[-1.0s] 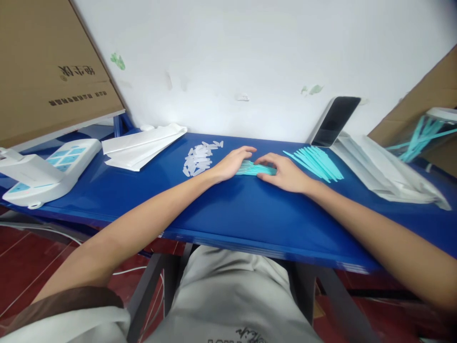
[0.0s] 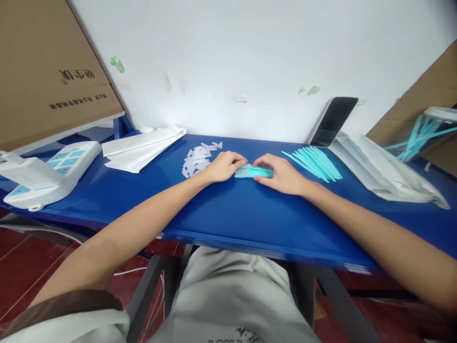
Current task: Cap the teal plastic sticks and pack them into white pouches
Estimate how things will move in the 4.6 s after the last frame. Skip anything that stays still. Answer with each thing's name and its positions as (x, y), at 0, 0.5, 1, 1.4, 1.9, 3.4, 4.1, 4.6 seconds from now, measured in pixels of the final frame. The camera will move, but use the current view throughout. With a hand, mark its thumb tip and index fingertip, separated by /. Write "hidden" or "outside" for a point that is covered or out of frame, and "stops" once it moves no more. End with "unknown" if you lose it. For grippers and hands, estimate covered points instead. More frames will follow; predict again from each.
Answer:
bundle of capped teal sticks: (253, 172) (254, 173) (254, 173) (254, 172) (253, 171) (304, 140) (303, 145) (296, 148)
white bubble pouch: (146, 143) (146, 143) (146, 143) (146, 143) (146, 143) (142, 143) (193, 70) (195, 69)
left hand: (244, 161)/(248, 166) (244, 162)/(248, 164) (246, 166)/(248, 165) (253, 177)/(250, 167) (250, 175)/(244, 173) (176, 136)/(160, 131) (190, 100)/(189, 95) (206, 107)/(201, 77)
right hand: (256, 177)/(253, 169) (255, 178)/(252, 170) (254, 178)/(251, 170) (253, 178)/(250, 169) (256, 178)/(249, 173) (273, 143)/(285, 148) (282, 133)/(291, 145) (270, 148)/(288, 159)

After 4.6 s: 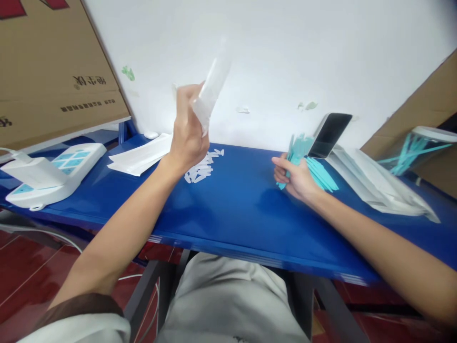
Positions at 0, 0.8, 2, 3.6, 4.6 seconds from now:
bundle of capped teal sticks: (295, 159) (292, 163) (299, 158) (291, 145) (276, 174)
white bubble pouch: (211, 91) (192, 103) (187, 123) (237, 188) (226, 197)
left hand: (213, 117)/(209, 91) (211, 109)/(190, 64) (213, 129)/(179, 78) (267, 191)/(269, 156) (259, 194)/(258, 162)
right hand: (270, 157)/(287, 169) (269, 158)/(284, 165) (277, 151)/(287, 159) (267, 157)/(279, 166) (281, 176)/(277, 176)

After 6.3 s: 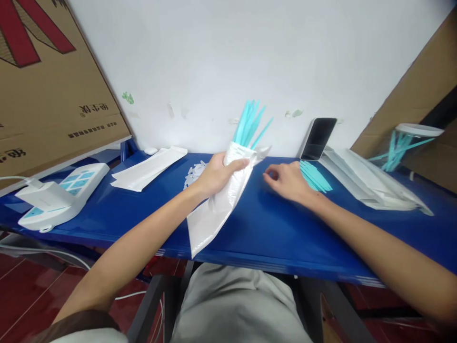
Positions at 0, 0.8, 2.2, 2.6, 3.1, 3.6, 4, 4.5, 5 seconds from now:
white bubble pouch: (223, 198) (245, 153) (444, 102) (377, 176) (389, 173) (377, 174) stops
left hand: (250, 161)/(248, 163) (252, 120)/(236, 119) (199, 153)/(198, 156) (190, 148)/(190, 147) (198, 153)/(195, 156) (201, 161)/(201, 161) (177, 161)/(172, 156) (176, 162)/(172, 159) (192, 154)/(192, 165)
right hand: (265, 174)/(266, 179) (256, 184)/(249, 184) outside (370, 176)/(354, 162) (387, 154)/(375, 154) (315, 172)/(325, 183) (259, 186)/(255, 179) (297, 172)/(294, 166) (291, 175)/(292, 165)

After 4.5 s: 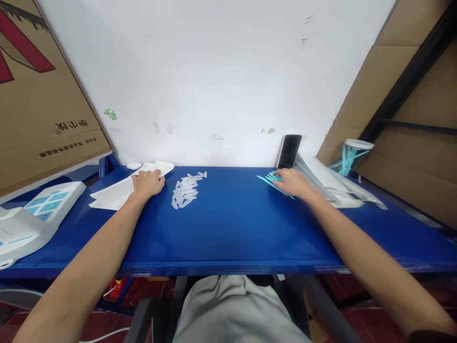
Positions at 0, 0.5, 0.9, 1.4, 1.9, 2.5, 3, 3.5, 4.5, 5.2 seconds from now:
bunch of teal plastic sticks: (277, 183) (272, 180) (271, 182) (245, 189) (250, 200) (253, 203) (252, 204) (251, 203) stops
small bunch of teal plastic sticks: hidden hidden hidden hidden hidden (273, 177) (270, 179) (257, 183) (243, 195) (244, 192)
left hand: (163, 177)/(159, 174) (180, 169)/(180, 179) (193, 172)/(192, 179) (231, 194)/(234, 187) (237, 202)/(240, 193) (234, 202)/(239, 199) (234, 202)/(239, 199) (234, 202)/(241, 192) (230, 191)/(217, 205) (235, 209)/(241, 202)
right hand: (276, 181)/(273, 175) (271, 184)/(271, 175) (268, 184)/(265, 179) (250, 194)/(235, 191) (265, 182)/(262, 178) (273, 179)/(271, 178) (270, 182)/(269, 178) (258, 186)/(253, 182) (249, 196)/(246, 193) (250, 192)/(244, 191)

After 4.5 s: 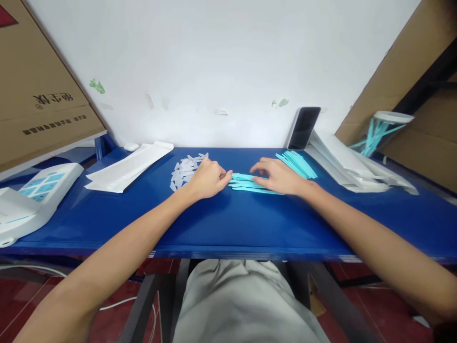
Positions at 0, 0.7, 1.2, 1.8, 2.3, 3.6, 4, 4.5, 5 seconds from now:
left hand: (232, 172)/(218, 187) (238, 192)/(244, 185) (238, 189)/(241, 180) (237, 185)/(234, 172) (235, 183)/(228, 178) (238, 187)/(236, 174) (237, 187)/(236, 173) (234, 182)/(236, 171) (235, 181)/(236, 172)
right hand: (254, 178)/(251, 176) (255, 174)/(248, 173) (254, 173)/(248, 172) (251, 179)/(250, 180) (252, 178)/(252, 180) (249, 181)/(243, 176) (248, 182)/(240, 176) (246, 187)/(240, 170) (247, 182)/(239, 171)

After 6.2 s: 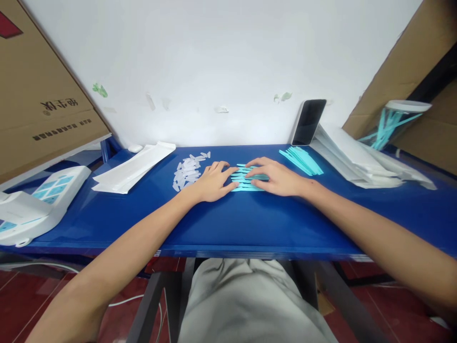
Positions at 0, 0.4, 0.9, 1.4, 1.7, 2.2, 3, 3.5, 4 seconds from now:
right hand: (252, 182)/(244, 181) (253, 185)/(244, 181) (252, 185)/(244, 185) (253, 186)/(243, 186) (253, 181)/(244, 184) (255, 177)/(247, 177) (254, 172)/(247, 170) (259, 171)/(250, 170) (256, 173)/(246, 174)

